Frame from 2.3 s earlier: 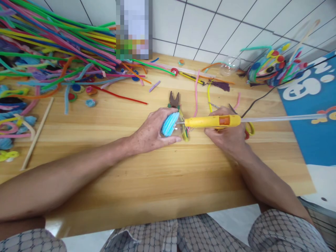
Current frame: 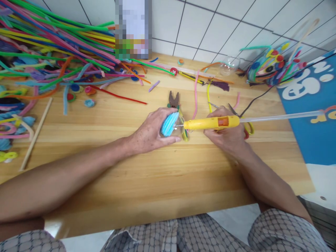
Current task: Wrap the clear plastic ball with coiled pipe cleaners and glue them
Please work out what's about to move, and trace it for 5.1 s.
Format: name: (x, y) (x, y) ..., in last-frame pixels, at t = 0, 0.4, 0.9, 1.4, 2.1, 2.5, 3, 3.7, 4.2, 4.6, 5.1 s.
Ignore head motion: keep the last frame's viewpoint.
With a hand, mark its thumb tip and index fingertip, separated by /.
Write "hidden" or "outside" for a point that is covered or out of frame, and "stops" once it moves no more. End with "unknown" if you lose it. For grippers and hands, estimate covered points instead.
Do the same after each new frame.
yellow hot glue gun: (215, 123) (217, 124) (215, 123) (215, 122) (215, 123) (215, 123) (216, 121) (218, 121) (286, 98) (279, 103) (269, 112)
right hand: (208, 125)/(207, 123) (207, 126)/(207, 124) (208, 125)/(207, 123) (207, 124)/(207, 122) (207, 125)/(206, 124) (207, 125)/(206, 123) (207, 125)/(208, 121) (206, 124)/(209, 121) (264, 103)/(264, 103) unknown

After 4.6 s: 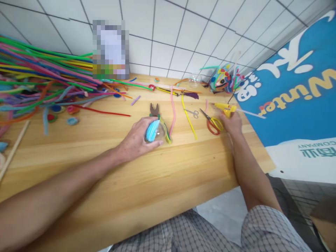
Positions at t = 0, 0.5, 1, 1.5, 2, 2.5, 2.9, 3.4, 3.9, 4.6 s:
yellow hot glue gun: (228, 105) (221, 111) stops
long pink pipe cleaner: (174, 111) (174, 111) (165, 109) (161, 97) (159, 94) (157, 101) (159, 101) (160, 101) (159, 97) (154, 98)
left hand: (160, 141)/(158, 120) (161, 141)/(159, 121) (161, 141)/(159, 121) (161, 142)/(159, 121) (162, 143)/(159, 121) (161, 143)/(160, 121) (162, 143)/(160, 121) (162, 144)/(161, 121) (155, 139)/(161, 122) (156, 133)/(161, 125)

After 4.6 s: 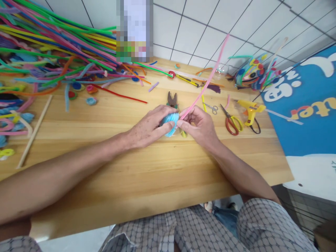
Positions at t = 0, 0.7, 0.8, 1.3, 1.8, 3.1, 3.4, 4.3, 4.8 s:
long pink pipe cleaner: (211, 78) (182, 91) (181, 88) (177, 94) (177, 97) (179, 98) stops
left hand: (176, 124)/(180, 116) (176, 129)/(186, 113) (176, 129)/(186, 117) (174, 129)/(183, 119) (175, 133)/(185, 121) (176, 136)/(186, 121) (176, 135)/(186, 120) (171, 137)/(184, 118) (171, 138)/(183, 116)
right hand: (173, 124)/(180, 118) (172, 126)/(181, 105) (172, 126)/(182, 103) (171, 126)/(178, 107) (171, 127)/(177, 110) (172, 130)/(177, 113) (174, 130)/(178, 114) (176, 130)/(179, 113) (177, 128)/(183, 122)

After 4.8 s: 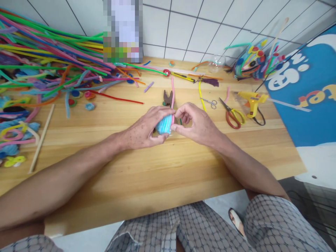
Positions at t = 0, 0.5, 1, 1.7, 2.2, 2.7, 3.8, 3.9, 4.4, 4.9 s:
small silver scissors: (211, 103) (211, 103) (211, 103) (209, 101) (208, 101) (187, 124) (183, 129) stops
right hand: (172, 126)/(178, 119) (172, 127)/(178, 120) (173, 127)/(178, 120) (183, 114)/(185, 111) (209, 102)/(209, 105) (186, 125)/(186, 124) (183, 129)/(179, 130) stops

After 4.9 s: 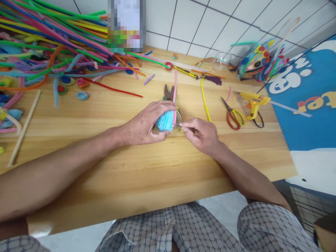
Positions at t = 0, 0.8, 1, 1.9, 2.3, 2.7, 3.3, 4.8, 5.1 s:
small silver scissors: (184, 127) (184, 127) (183, 127) (184, 128) (184, 127) (183, 126) (199, 122) (208, 108) (223, 100)
right hand: (183, 128)/(179, 128) (184, 128)/(179, 128) (183, 127)/(179, 128) (184, 128)/(180, 129) (184, 128)/(180, 129) (184, 127)/(179, 128) (195, 122)/(194, 125) (206, 102)/(197, 104) (215, 100)/(215, 98)

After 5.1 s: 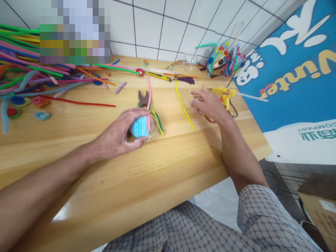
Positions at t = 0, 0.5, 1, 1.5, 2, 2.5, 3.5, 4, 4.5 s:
long pink pipe cleaner: (149, 102) (147, 101) (144, 101) (140, 102) (145, 102) (147, 101) (153, 99) (151, 101) (149, 102)
small silver scissors: (196, 97) (197, 112) (197, 112) (197, 112) (197, 112) (197, 112) (197, 112) (197, 112) (198, 108)
right hand: (190, 99)/(190, 97) outside/(314, 159) (193, 216)/(196, 220) (143, 128)/(153, 121) (142, 129)/(154, 123) (148, 127)/(154, 123) (173, 105)/(172, 109) unknown

